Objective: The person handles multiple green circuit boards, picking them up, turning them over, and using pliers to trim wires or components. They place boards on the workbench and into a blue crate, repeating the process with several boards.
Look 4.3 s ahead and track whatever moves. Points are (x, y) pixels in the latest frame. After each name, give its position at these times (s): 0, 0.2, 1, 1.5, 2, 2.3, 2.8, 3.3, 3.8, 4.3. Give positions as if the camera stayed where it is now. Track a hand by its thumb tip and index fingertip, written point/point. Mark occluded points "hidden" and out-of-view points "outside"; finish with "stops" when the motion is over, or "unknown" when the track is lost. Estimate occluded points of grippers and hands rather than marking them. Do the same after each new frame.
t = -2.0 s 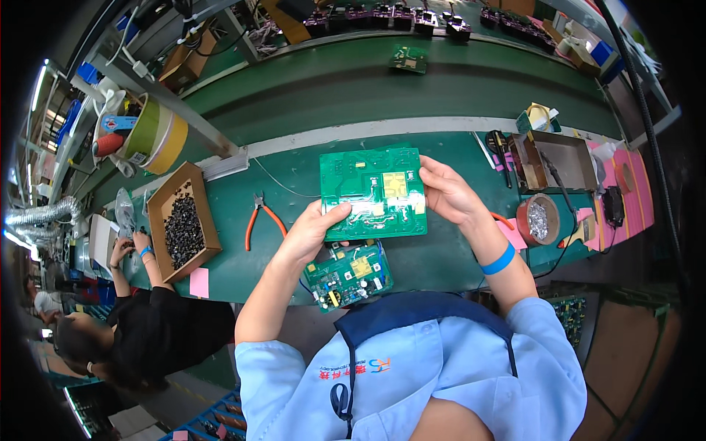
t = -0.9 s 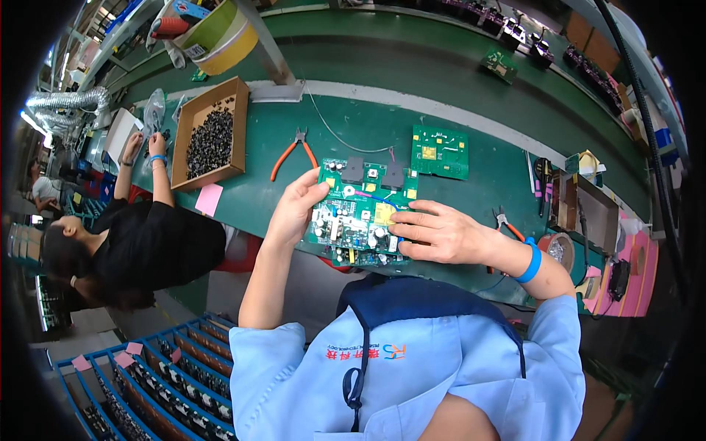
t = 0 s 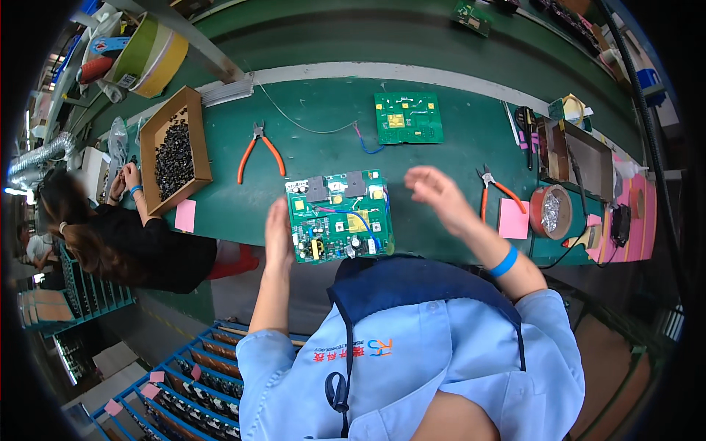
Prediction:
green circuit board: (339, 215) (339, 215) (335, 220) (348, 212) (340, 215) (340, 215) (348, 212) (348, 209) (355, 208) (356, 213)
green circuit board: (472, 18) (472, 18) (472, 18) (486, 14) (484, 60) (483, 117) stops
left hand: (278, 202)/(286, 196) (304, 219)/(297, 201) (355, 247)/(337, 216) (357, 239)/(344, 207) (278, 218)/(257, 195) (283, 201)/(291, 194) (311, 207)/(317, 201) (330, 203)/(343, 203) (332, 203)/(335, 199) (327, 203)/(333, 202)
right hand: (420, 182)/(412, 171) (488, 79)/(476, 66) (499, 46)/(493, 49) (492, 45)/(489, 43) (508, 90)/(505, 89) (505, 143)/(500, 142) (379, 251)/(378, 213) (371, 251)/(347, 222) (377, 252)/(360, 223) (381, 252)/(364, 229)

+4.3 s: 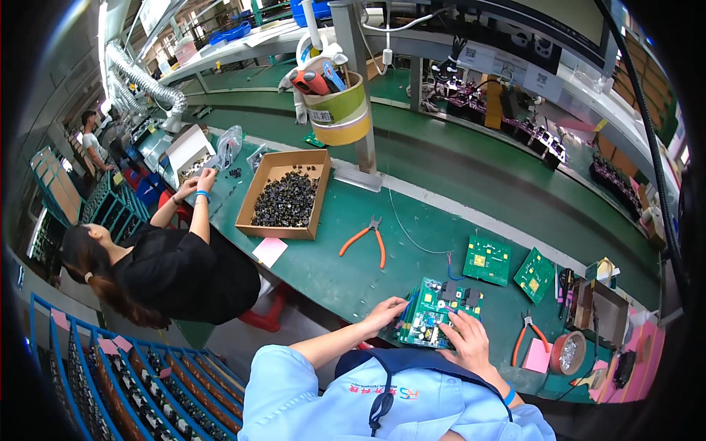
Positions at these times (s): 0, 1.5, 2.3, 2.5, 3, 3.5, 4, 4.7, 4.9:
green circuit board: (445, 313) (465, 316) (455, 347) (459, 378) outside outside outside outside outside
stack of green circuit boards: (437, 313) (445, 316) (447, 346) (454, 375) outside outside outside outside outside
left hand: (408, 303)/(409, 306) (426, 317)/(433, 312) (433, 333)/(443, 337) (439, 360)/(448, 366) (466, 433)/(471, 437) outside unknown
right hand: (443, 351)/(444, 327) (467, 351)/(466, 328) (443, 391)/(448, 367) (439, 423)/(451, 399) outside outside outside outside outside

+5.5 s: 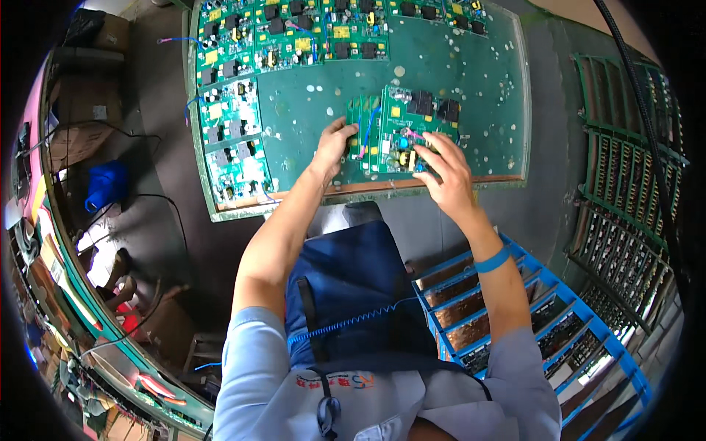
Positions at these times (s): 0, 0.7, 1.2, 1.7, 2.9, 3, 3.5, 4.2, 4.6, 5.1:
green circuit board: (419, 130) (460, 52) (419, 44) stops
green circuit board: hidden (396, 134) (394, 142) (395, 140) (293, 105) (294, 101) (289, 103) (287, 103) (292, 95) (292, 95)
green circuit board: hidden hidden hidden hidden (390, 142) (390, 143) (480, 80) (469, 56) stops
left hand: (356, 125)/(358, 121) (384, 183)/(387, 143) (372, 186)/(382, 149) (372, 189)/(381, 150) (278, 139)/(276, 110) (280, 137)/(278, 107) (271, 139)/(272, 108) (269, 137)/(272, 108) (366, 183)/(374, 143) (352, 183)/(346, 153)
right hand: (419, 173)/(418, 148) (456, 85)/(462, 61) (425, 73)/(417, 57) (439, 78)/(440, 62) (405, 176)/(396, 160) (407, 176)/(397, 163) (485, 111)/(485, 96) (480, 80)/(475, 66) (463, 93)/(464, 79) (401, 178)/(390, 166)

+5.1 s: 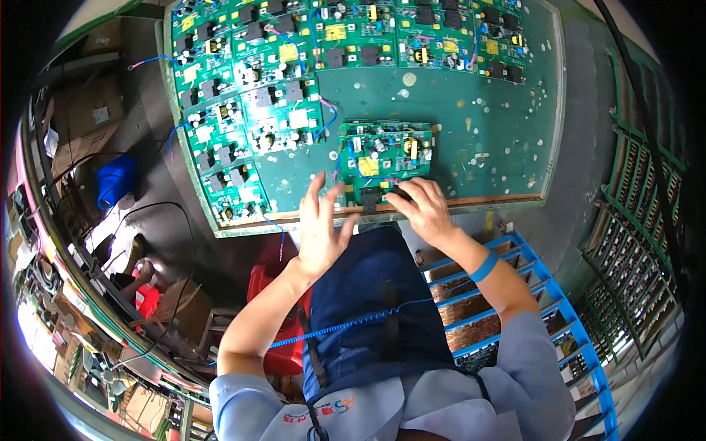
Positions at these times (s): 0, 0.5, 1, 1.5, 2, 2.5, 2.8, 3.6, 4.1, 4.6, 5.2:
green circuit board: (385, 168) (293, 202) (299, 187) (295, 186) stops
green circuit board: hidden (387, 156) (387, 156) (387, 156) (388, 157) (488, 126) (493, 109) (501, 105) stops
green circuit board: hidden hidden hidden hidden hidden (382, 154) (380, 155) (326, 123) (364, 105) (354, 102) (363, 104)
green circuit board: hidden hidden hidden hidden hidden hidden hidden (416, 159) (461, 148) (425, 105) (440, 106)
left hand: (349, 214)/(341, 186) (241, 213)/(242, 206) (277, 210)/(273, 197) (271, 214)/(273, 203) (345, 205)/(344, 193) (355, 191)/(366, 169) (354, 187)/(364, 169) (320, 183)/(308, 157) (347, 145)/(355, 121) (333, 120)/(321, 116) (292, 121)/(276, 112)
right hand: (403, 208)/(391, 196) (317, 237)/(304, 230) (326, 210)/(312, 205) (318, 210)/(308, 204) (396, 193)/(392, 174) (484, 159)/(488, 145) (496, 138)/(497, 123) (430, 194)/(425, 174) (468, 183)/(471, 164) (440, 141)/(440, 119) (456, 138)/(452, 119)

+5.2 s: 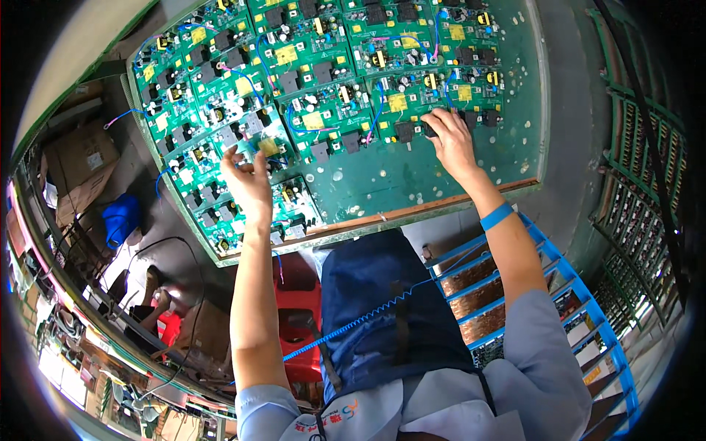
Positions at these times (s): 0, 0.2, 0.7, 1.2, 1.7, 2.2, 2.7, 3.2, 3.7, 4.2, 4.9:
green circuit board: (329, 121) (329, 119) (325, 120) (325, 119) (316, 129) hidden hidden hidden hidden hidden hidden
left hand: (262, 153)/(245, 147) (321, 165)/(315, 133) (316, 164)/(316, 137) (313, 164)/(314, 136) (336, 244)/(324, 227) (293, 396)/(287, 388) (278, 421)/(274, 420) (223, 412)/(222, 408) (214, 399)/(215, 395) (198, 394)/(199, 391) (205, 406)/(205, 403)
right hand: (434, 136)/(426, 117) (433, 133)/(423, 115) (458, 120)/(471, 98) (485, 105)/(498, 97) (478, 112)/(491, 100) (290, 346)/(294, 344) (240, 414)/(238, 415) (227, 394)/(218, 397) (227, 393)/(217, 395) (224, 390)/(217, 391) (224, 396)/(215, 397)

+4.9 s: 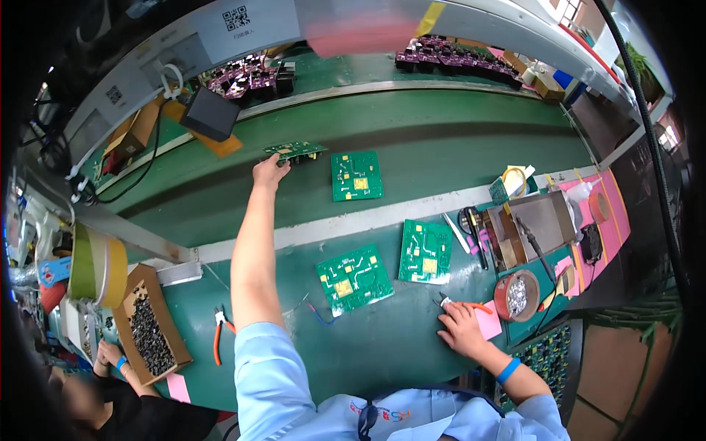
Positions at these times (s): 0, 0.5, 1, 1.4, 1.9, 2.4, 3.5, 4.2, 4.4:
green circuit board: (295, 151) (292, 281) (361, 304) (357, 286) (353, 285) (352, 314) stops
green circuit board: (356, 176) (356, 176) (356, 176) (376, 176) (406, 230) (421, 297) (432, 327) (397, 322) (387, 317)
left hand: (278, 154)/(279, 156) (263, 315)/(257, 297) (333, 339)/(325, 320) (332, 316)/(327, 299) (317, 308)/(309, 297) (359, 292)/(364, 273) (369, 319)/(369, 298) (344, 332)/(352, 302) (333, 331)/(344, 301)
right hand: (443, 334)/(443, 319) (394, 195)/(395, 194) (386, 183)/(382, 182) (393, 182)/(393, 179) (432, 231)/(425, 222) (442, 281)/(434, 265) (458, 294)/(437, 287) (441, 333)/(455, 304) (445, 333)/(465, 300)

